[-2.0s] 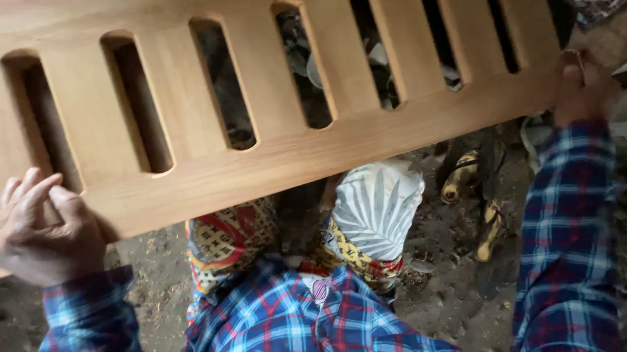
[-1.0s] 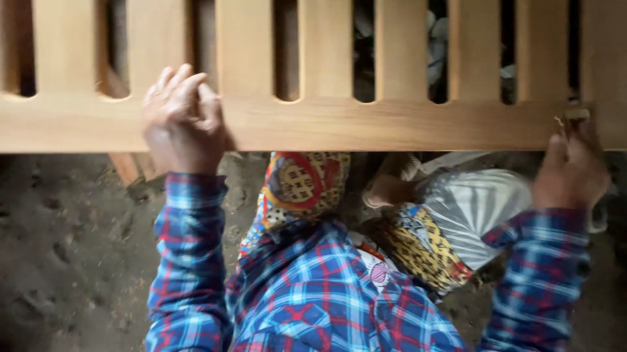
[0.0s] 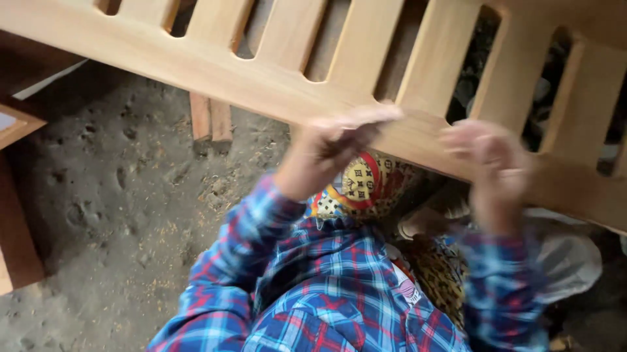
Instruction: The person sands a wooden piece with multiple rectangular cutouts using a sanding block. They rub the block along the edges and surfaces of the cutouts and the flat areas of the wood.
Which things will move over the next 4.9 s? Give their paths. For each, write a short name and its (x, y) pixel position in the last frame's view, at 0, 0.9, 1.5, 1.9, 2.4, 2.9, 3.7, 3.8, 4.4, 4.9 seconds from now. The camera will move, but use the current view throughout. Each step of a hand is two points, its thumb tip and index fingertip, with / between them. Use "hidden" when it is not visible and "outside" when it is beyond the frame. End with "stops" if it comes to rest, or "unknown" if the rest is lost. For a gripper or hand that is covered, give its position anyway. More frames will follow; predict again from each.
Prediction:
folded piece of sandpaper: (377, 117) (280, 95) (363, 131) (287, 70) outside (368, 73) (370, 68) (377, 12) (382, 106) (449, 23)
left hand: (367, 137)/(387, 117) (277, 108)/(281, 91) (337, 138)/(358, 127) (281, 82)/(295, 70) (396, 24)/(404, 13) (360, 78)/(379, 69) (360, 73)/(382, 62) (371, 25)/(392, 17) (374, 129)/(390, 110) (453, 44)/(467, 22)
right hand: (484, 138)/(460, 135) (533, 125)/(525, 117) (534, 128)/(527, 118) (583, 75)/(578, 66) (549, 92)/(555, 80) (559, 93)/(565, 81) (582, 108)/(584, 99) (576, 107)/(579, 98) (566, 105)/(569, 94) (570, 110)/(574, 95)

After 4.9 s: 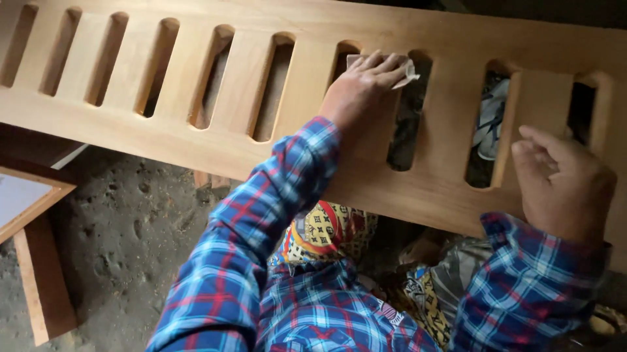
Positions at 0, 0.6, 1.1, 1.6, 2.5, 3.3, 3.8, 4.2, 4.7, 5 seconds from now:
folded piece of sandpaper: (394, 71) (386, 136) (383, 153) (406, 63) (417, 61) (317, 125) (320, 116) (325, 81) (306, 161) (329, 99)
left hand: (402, 90)/(410, 68) (365, 141)/(397, 128) (376, 160)/(393, 134) (405, 78)/(415, 52) (424, 76)/(424, 62) (308, 134)/(326, 114) (309, 121)/(322, 100) (328, 84)/(327, 71) (300, 166)/(310, 139) (323, 106)/(336, 92)
right hand: (524, 145)/(528, 129) (518, 148)/(519, 132) (520, 146)/(524, 133) (516, 151)/(517, 135) (515, 151)/(517, 137) (508, 143)/(512, 133) (518, 146)/(520, 131) unknown

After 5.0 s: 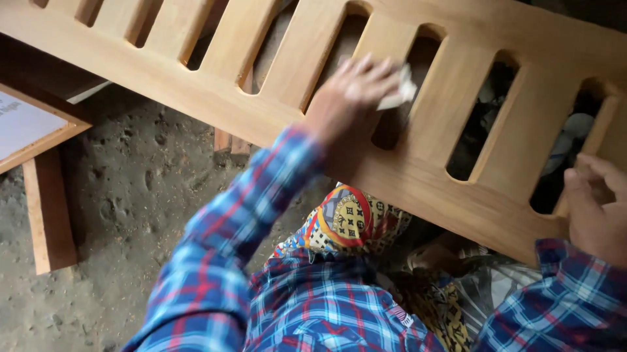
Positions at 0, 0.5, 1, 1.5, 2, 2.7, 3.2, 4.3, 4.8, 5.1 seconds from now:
folded piece of sandpaper: (394, 86) (359, 148) (405, 46) (298, 125) (338, 24) (339, 13) (335, 103) (431, 168) (469, 92) (436, 164)
left hand: (386, 94)/(403, 80) (349, 170)/(368, 144) (391, 64)/(417, 39) (296, 138)/(308, 125) (334, 38)/(344, 23) (313, 30)/(343, 12) (325, 121)/(342, 100) (422, 183)/(442, 165) (463, 103)/(487, 80) (424, 175)/(447, 163)
right hand: (573, 171)/(579, 157) (570, 167)/(576, 155) (569, 174)/(573, 161) (566, 168)/(570, 153) (563, 169)/(566, 154) (558, 170)/(560, 157) (565, 166)/(571, 154) (579, 171)/(585, 153) stops

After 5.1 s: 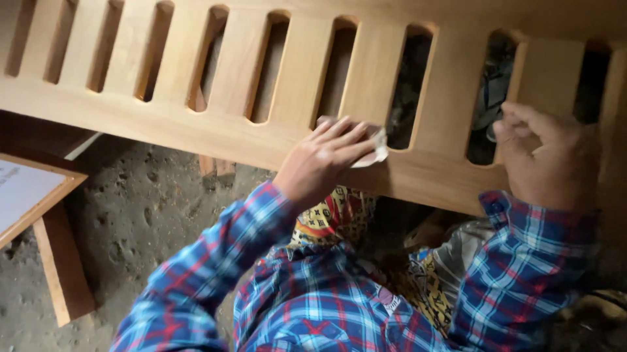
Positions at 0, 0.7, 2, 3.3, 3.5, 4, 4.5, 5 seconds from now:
folded piece of sandpaper: (368, 146) (430, 109) (448, 65) (430, 142) (462, 61) (447, 99) (416, 52) (464, 128)
left hand: (359, 158)/(379, 143) (425, 133)/(442, 115) (311, 138)/(311, 121) (308, 136)/(310, 123) (308, 135)/(309, 121) (304, 134)/(306, 120) (305, 134)/(306, 121) (308, 138)/(310, 123)
right hand: (502, 126)/(505, 110) (416, 131)/(416, 114) (435, 88)/(430, 73) (423, 169)/(420, 150) (450, 78)/(453, 63) (436, 129)/(436, 105) (407, 68)/(411, 55) (456, 149)/(448, 132)

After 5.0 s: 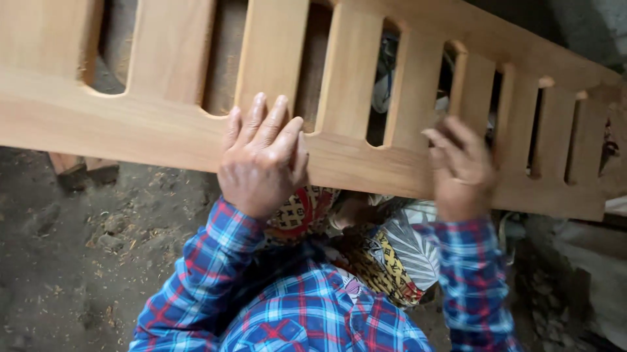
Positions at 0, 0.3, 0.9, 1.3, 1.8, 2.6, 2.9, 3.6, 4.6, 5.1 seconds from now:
folded piece of sandpaper: (443, 129) (451, 115) (452, 154) (473, 53) (481, 130) (487, 108) (495, 69) (464, 120) (459, 100) (468, 110)
right hand: (434, 147)/(429, 132) (445, 133)/(443, 124) (445, 179)/(444, 162) (470, 67)/(465, 52) (475, 144)/(476, 125) (481, 124)/(486, 105) (488, 87)/(487, 69) (445, 129)/(478, 99) (446, 101)/(490, 78) (447, 116)/(501, 97)

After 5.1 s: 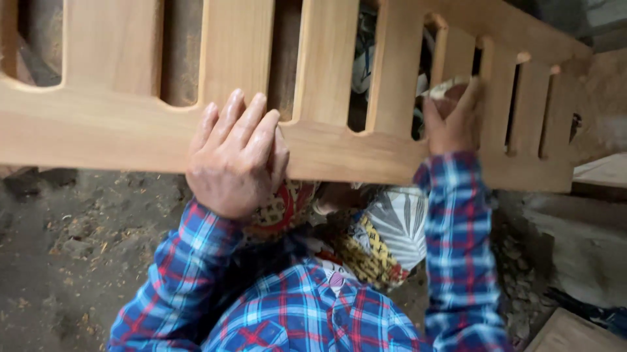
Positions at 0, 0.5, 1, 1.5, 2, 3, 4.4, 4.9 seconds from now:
folded piece of sandpaper: (448, 94) (453, 55) (448, 76) (446, 110) (454, 45) (445, 115) (442, 81) (494, 131)
left hand: (279, 136)/(277, 113) (277, 140)/(277, 123) (276, 131)/(279, 116) (275, 134)/(277, 118) (274, 131)/(277, 117) (278, 128)/(284, 115) (283, 147)/(281, 126) (369, 207)/(385, 172)
right hand: (427, 100)/(479, 79) (434, 62)/(480, 43) (431, 77)/(471, 47) (427, 113)/(472, 93) (437, 49)/(477, 31) (425, 123)/(470, 97) (423, 91)/(466, 60) (492, 127)/(517, 109)

